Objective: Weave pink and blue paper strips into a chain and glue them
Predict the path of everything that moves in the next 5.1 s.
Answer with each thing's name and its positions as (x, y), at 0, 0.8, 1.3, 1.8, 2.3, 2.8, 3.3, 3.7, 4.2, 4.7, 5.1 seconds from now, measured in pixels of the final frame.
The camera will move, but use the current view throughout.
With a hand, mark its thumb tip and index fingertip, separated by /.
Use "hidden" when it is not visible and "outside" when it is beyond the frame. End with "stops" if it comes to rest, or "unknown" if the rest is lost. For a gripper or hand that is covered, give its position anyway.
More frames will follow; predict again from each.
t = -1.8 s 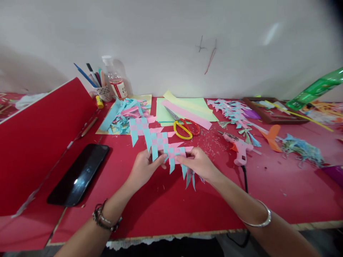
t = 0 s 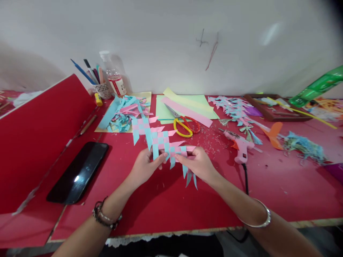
woven pink and blue paper chain: (163, 143) (163, 143) (160, 137) (153, 160) (154, 173) (143, 159) hidden hidden (131, 78) (143, 91) (138, 81)
left hand: (167, 153)/(164, 162) (161, 149)/(160, 156) (149, 141)/(153, 135) (103, 133)/(141, 137) (131, 178)/(133, 136) (114, 131)/(100, 64) unknown
right hand: (175, 155)/(170, 154) (175, 156)/(170, 152) (178, 151)/(178, 150) (193, 158)/(187, 157) (189, 173)/(184, 172) (190, 177)/(193, 178) (236, 129)/(228, 132) (197, 172)/(189, 142) (192, 162)/(181, 165) (205, 153)/(201, 157) (209, 163)/(205, 165)

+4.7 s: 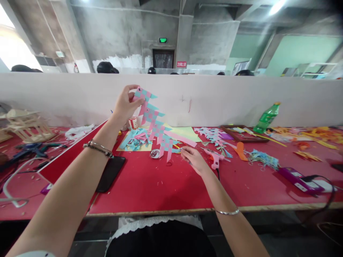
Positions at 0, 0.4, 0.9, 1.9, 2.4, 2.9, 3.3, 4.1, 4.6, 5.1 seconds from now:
woven pink and blue paper chain: (155, 124) (154, 122) (153, 122) (160, 146) (159, 138) (158, 139) (161, 140) (168, 140) stops
left hand: (145, 100)/(140, 88) (144, 94)/(136, 85) (144, 93)/(138, 86) (161, 117)/(162, 108) (158, 115)/(160, 105) (157, 116)/(159, 106) (159, 114)/(160, 110) (165, 113)/(165, 109) stops
right hand: (181, 150)/(181, 154) (182, 153)/(183, 157) (174, 169)/(173, 169) (165, 146)/(164, 145) (176, 141)/(175, 140) (180, 145)/(177, 144) (179, 148)/(178, 148) (183, 157)/(180, 156) (181, 162)/(180, 162) (180, 166)/(175, 157)

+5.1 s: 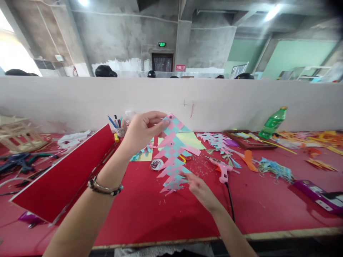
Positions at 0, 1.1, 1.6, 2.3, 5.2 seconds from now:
woven pink and blue paper chain: (173, 153) (179, 159) (210, 167) (217, 163) (218, 144)
left hand: (168, 123)/(169, 120) (158, 131)/(157, 129) (179, 152)/(178, 148) (184, 170)/(185, 167) (193, 185)/(195, 187)
right hand: (186, 185)/(179, 172) (196, 180)/(193, 180) (233, 187)/(230, 187) (238, 167)/(238, 169) (239, 142)/(241, 139)

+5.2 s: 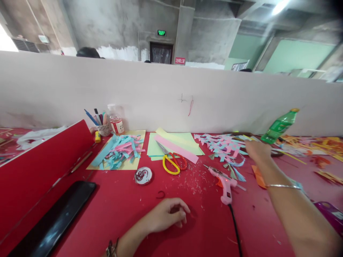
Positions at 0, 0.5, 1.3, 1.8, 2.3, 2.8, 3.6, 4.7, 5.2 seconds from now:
pair of translucent glue sticks: hidden hidden (193, 150) (137, 187) (139, 222) outside (174, 223) (162, 224) hidden
left hand: (188, 214)/(190, 215) (190, 215)/(190, 215) (156, 198)/(157, 197) (154, 204)/(159, 199) (151, 248)/(156, 244) outside outside unknown

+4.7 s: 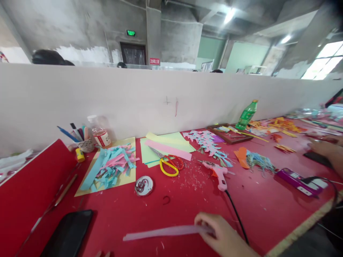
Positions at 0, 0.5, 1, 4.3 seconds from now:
wide pink paper strip: (169, 149) (169, 149) (169, 149) (155, 209)
right hand: (204, 231)/(196, 229) (174, 143)/(175, 143) (170, 143)/(170, 139) (167, 217)/(167, 222)

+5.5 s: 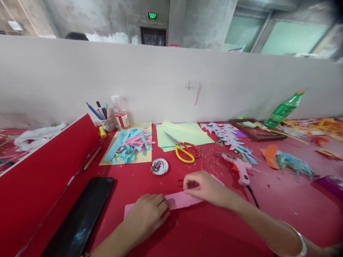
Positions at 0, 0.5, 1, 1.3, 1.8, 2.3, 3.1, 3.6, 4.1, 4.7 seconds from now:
wide yellow paper strip: (183, 131) (183, 131) (180, 125) (184, 115) (169, 115) (171, 140) (168, 144) stops
left hand: (165, 210)/(165, 210) (163, 210)/(164, 212) (163, 211)/(168, 205) (164, 212)/(167, 209) (165, 215)/(170, 210) (167, 219)/(171, 208) (169, 217)/(171, 212) (158, 213)/(159, 216) (154, 206)/(152, 209) (151, 203)/(148, 207)
right hand: (186, 190)/(187, 191) (195, 133)/(196, 133) (194, 131)/(195, 129) (195, 117)/(196, 119) (186, 109)/(185, 114) (188, 136)/(189, 133) (182, 223)/(175, 209) (184, 207)/(182, 213) (182, 203)/(184, 205) (180, 198)/(183, 199)

